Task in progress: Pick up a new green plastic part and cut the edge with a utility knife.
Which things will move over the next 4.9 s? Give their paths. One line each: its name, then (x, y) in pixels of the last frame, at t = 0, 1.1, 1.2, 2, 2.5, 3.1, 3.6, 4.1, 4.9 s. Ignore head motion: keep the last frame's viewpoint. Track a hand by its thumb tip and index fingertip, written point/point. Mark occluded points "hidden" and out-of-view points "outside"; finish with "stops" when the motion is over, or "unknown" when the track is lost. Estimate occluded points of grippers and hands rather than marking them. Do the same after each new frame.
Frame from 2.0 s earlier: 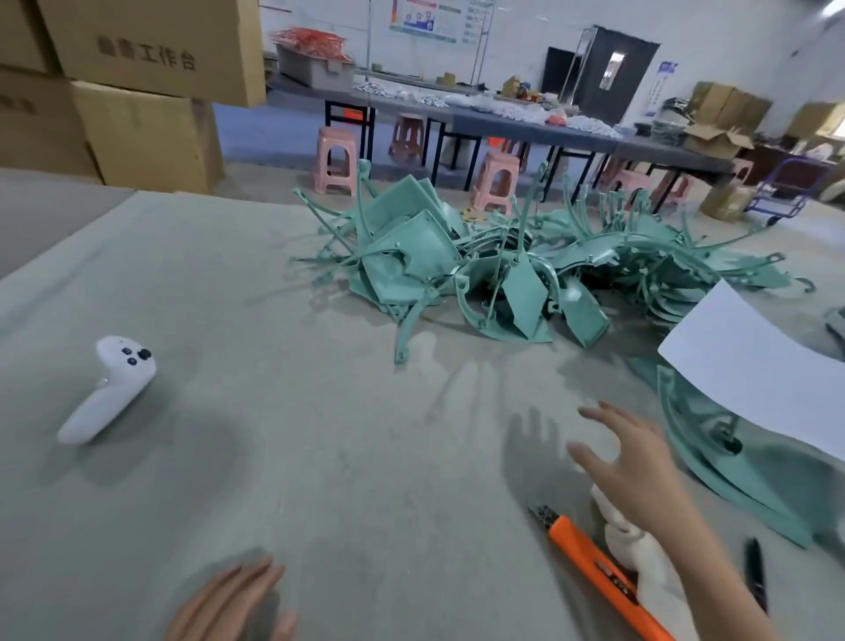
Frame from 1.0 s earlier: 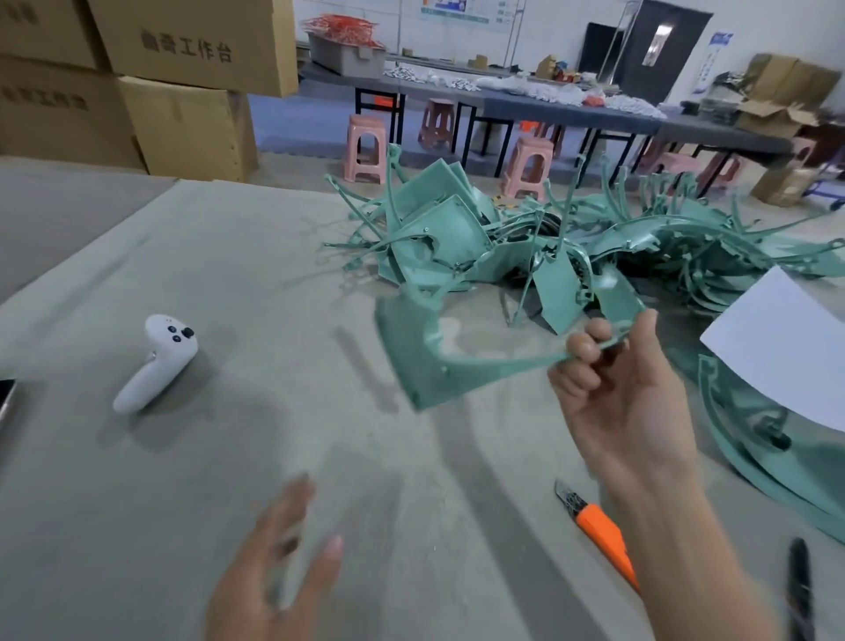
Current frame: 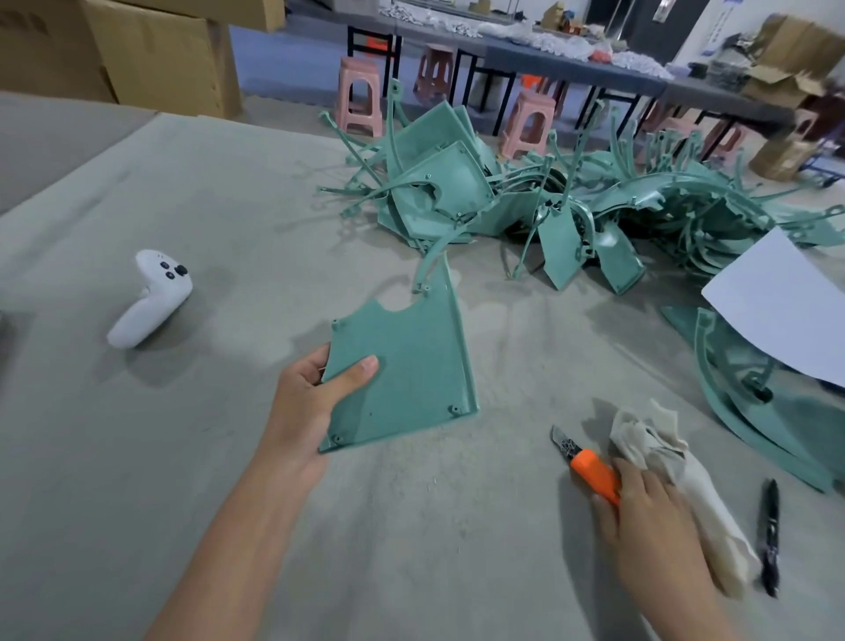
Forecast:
green plastic part with curved arm: (403, 363) (405, 352) (402, 358) (383, 378) (379, 392) (368, 393) (368, 389) (367, 365) (366, 386)
orange utility knife: (601, 478) (481, 385) (469, 356) (443, 404) (437, 415) (498, 359) (453, 398) (429, 426) (443, 397)
left hand: (385, 367)/(378, 345) (408, 397)/(398, 351) (393, 386)/(385, 350) (366, 395)/(367, 368) (362, 408)/(366, 385) (330, 435)/(336, 405) (337, 432)/(339, 395) (342, 405)/(355, 363) (328, 425)/(340, 381)
right hand: (598, 508)/(612, 484) (436, 353)/(432, 386) (463, 354)/(435, 378) (426, 403)/(447, 436) (419, 412)/(446, 442) (487, 347)/(504, 382) (421, 404)/(427, 412) (427, 407)/(419, 453) (412, 368)/(441, 434)

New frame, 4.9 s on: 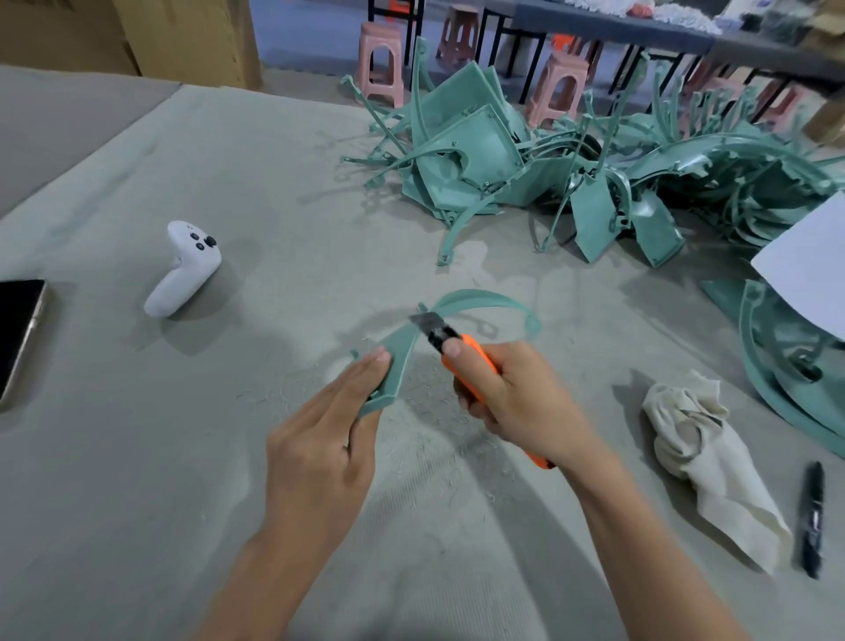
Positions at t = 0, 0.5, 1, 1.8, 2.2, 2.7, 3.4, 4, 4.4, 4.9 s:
green plastic part with curved arm: (396, 354) (395, 359) (380, 364) (363, 403) (360, 396) (364, 398) (360, 381) (402, 359) (378, 371) (382, 360)
orange utility knife: (475, 366) (467, 377) (497, 352) (521, 387) (456, 402) (528, 371) (525, 358) (476, 358) (445, 395) (442, 385)
left hand: (358, 393)/(370, 349) (354, 399)/(371, 358) (340, 409)/(363, 366) (352, 460)/(372, 426) (345, 460)/(364, 392) (340, 446)/(366, 394) (341, 427)/(348, 386) (390, 373)/(393, 397) (378, 394)/(352, 452) (390, 383)/(350, 443)
right hand: (442, 337)/(472, 404) (435, 346)/(461, 417) (464, 316)/(476, 387) (499, 337)/(504, 394) (423, 382)/(456, 437) (507, 340)/(508, 391) (503, 328)/(506, 373) (465, 354)/(461, 373) (426, 391)/(424, 394) (417, 381)/(415, 380)

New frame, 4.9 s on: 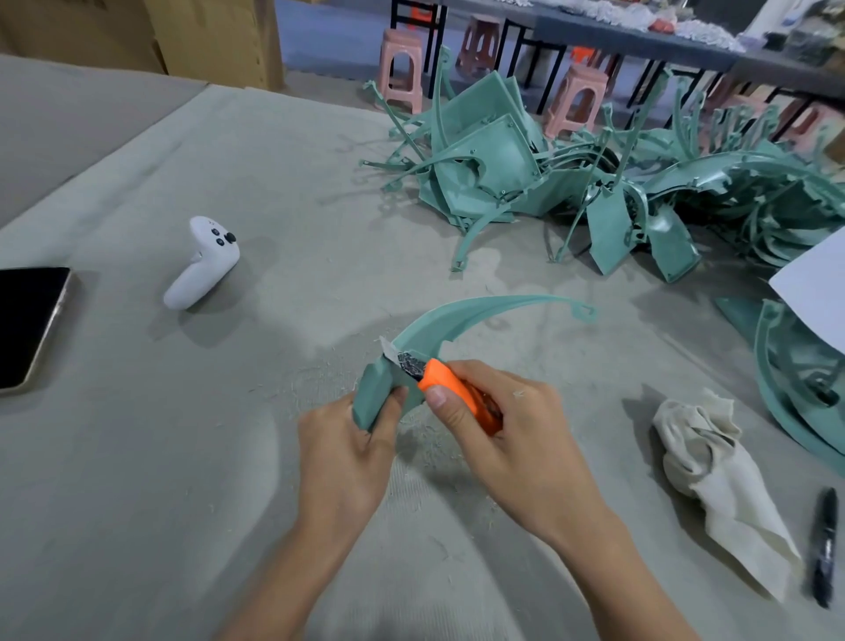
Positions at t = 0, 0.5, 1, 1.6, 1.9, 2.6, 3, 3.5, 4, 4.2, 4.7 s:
green plastic part with curved arm: (396, 363) (403, 366) (406, 359) (413, 373) (406, 370) (404, 365) (395, 370) (374, 366) (398, 412) (394, 414) (389, 400)
orange utility knife: (456, 391) (467, 400) (469, 386) (480, 391) (476, 377) (483, 363) (503, 335) (537, 333) (514, 360) (512, 370) (568, 369)
left hand: (402, 386)/(362, 443) (405, 391)/(367, 444) (416, 382)/(377, 432) (407, 390)/(411, 440) (395, 387)/(384, 421) (379, 385)/(394, 384) (366, 400)/(365, 415) (363, 367)/(360, 393) (390, 412)/(392, 398) (386, 417)/(391, 401) (375, 406)/(380, 389)
right hand: (432, 386)/(428, 385) (441, 395)/(437, 404) (446, 378)/(443, 392) (457, 381)/(461, 403) (451, 368)/(471, 401) (458, 351)/(483, 390) (488, 319)/(504, 359) (535, 327)/(523, 358) (493, 362)/(495, 342) (493, 367)/(490, 350) (512, 353)/(505, 354)

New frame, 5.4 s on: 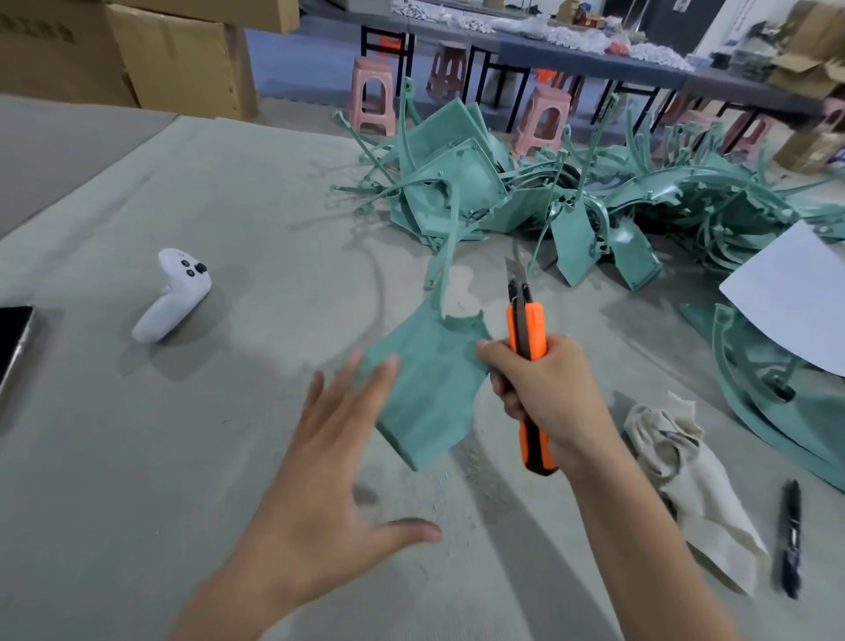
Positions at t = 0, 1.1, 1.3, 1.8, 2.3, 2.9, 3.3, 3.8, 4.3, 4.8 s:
green plastic part with curved arm: (425, 373) (410, 330) (416, 333) (405, 342) (401, 350) (410, 359) (411, 357) (414, 364) (410, 364) (402, 339)
orange utility knife: (529, 363) (465, 392) (472, 387) (460, 378) (466, 361) (479, 374) (511, 346) (478, 373) (530, 317) (466, 402)
left hand: (448, 514)/(396, 356) (388, 385)/(393, 385) (393, 387)/(405, 377) (388, 399)/(404, 363) (390, 412)/(399, 381) (397, 422)/(409, 394) (391, 427)/(403, 409) (402, 414)/(406, 434) (376, 457)/(404, 393) (378, 452)/(388, 362)
right hand: (478, 345)/(494, 371) (440, 388)/(471, 425) (446, 384)/(485, 420) (436, 374)/(479, 410) (444, 355)/(487, 386) (454, 370)/(493, 396) (491, 336)/(515, 374) (452, 372)/(493, 399) (510, 301)/(527, 347) (452, 394)/(478, 436)

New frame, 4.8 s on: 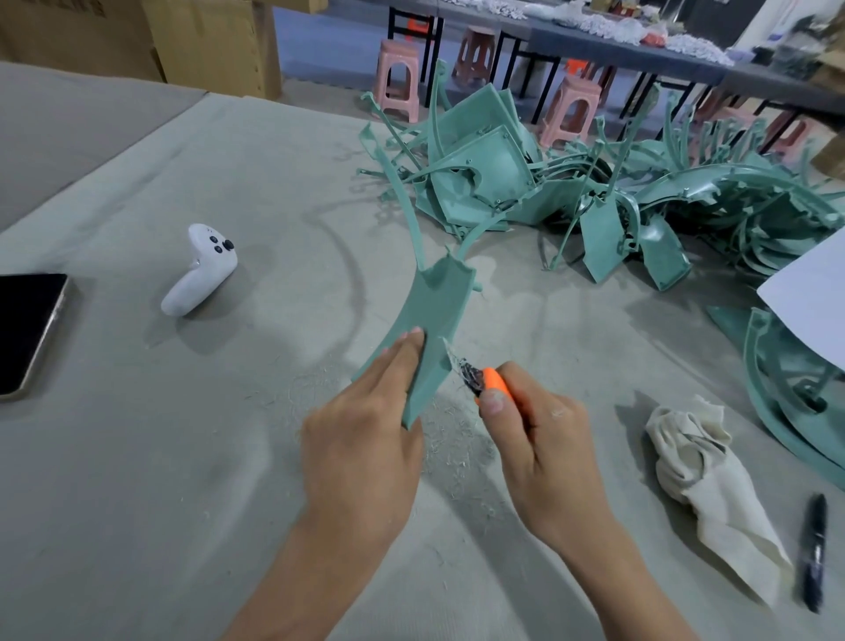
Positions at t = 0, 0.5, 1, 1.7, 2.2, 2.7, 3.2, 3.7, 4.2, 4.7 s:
green plastic part with curved arm: (429, 324) (432, 339) (425, 348) (413, 312) (403, 302) (417, 320) (413, 327) (417, 333) (426, 340) (424, 337)
orange utility knife: (496, 390) (505, 357) (559, 355) (525, 358) (488, 385) (492, 381) (502, 394) (535, 355) (508, 382) (524, 401)
left hand: (399, 436)/(414, 347) (411, 411)/(423, 359) (417, 355)/(397, 376) (406, 335)/(401, 362) (390, 371)/(397, 311) (402, 381)/(405, 356) (399, 407)/(406, 341) (396, 398)/(409, 345) (414, 396)/(421, 344) (417, 392)/(422, 338)
right hand: (484, 381)/(506, 426) (485, 350)/(516, 379) (536, 323)/(511, 369) (531, 339)/(490, 369) (455, 382)/(495, 414) (460, 370)/(506, 411) (473, 380)/(513, 423) (513, 339)/(535, 384) (486, 363)/(517, 413) (438, 394)/(449, 380)

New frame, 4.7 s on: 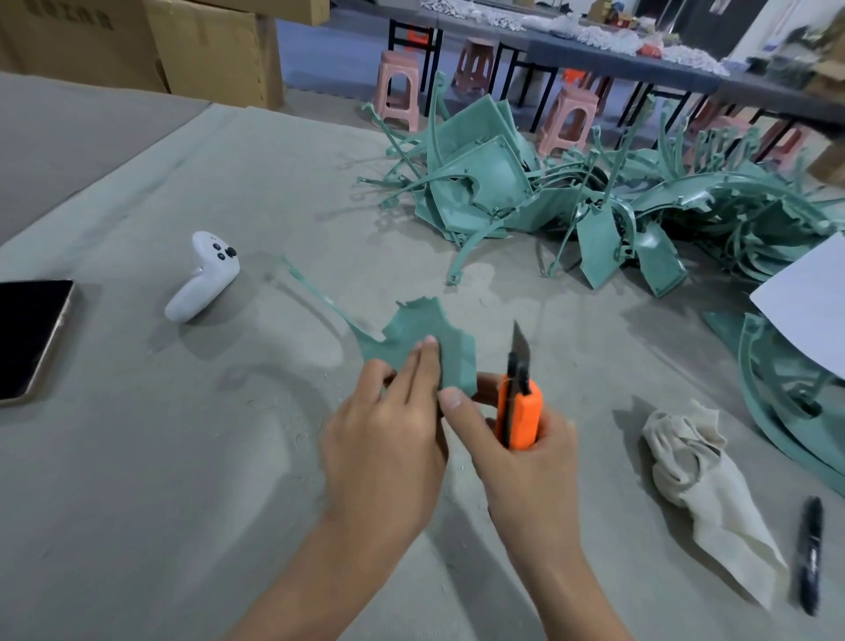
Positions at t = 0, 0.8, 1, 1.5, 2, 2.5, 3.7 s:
green plastic part with curved arm: (422, 341) (419, 312) (433, 312) (429, 335) (428, 334) (424, 340) (417, 333)
orange utility knife: (520, 403) (564, 304) (492, 361) (491, 370) (504, 349) (501, 345) (483, 391)
left hand: (416, 396)/(421, 342) (422, 340)/(403, 399) (439, 350)/(432, 398) (435, 359)/(435, 398) (428, 363)/(421, 395) (424, 371)/(417, 407) (404, 402)/(404, 390)
right hand: (436, 396)/(447, 383) (560, 278)/(511, 320) (469, 356)/(471, 365) (467, 363)/(466, 379) (476, 335)/(491, 374) (476, 329)/(491, 369) (456, 380)/(470, 415)

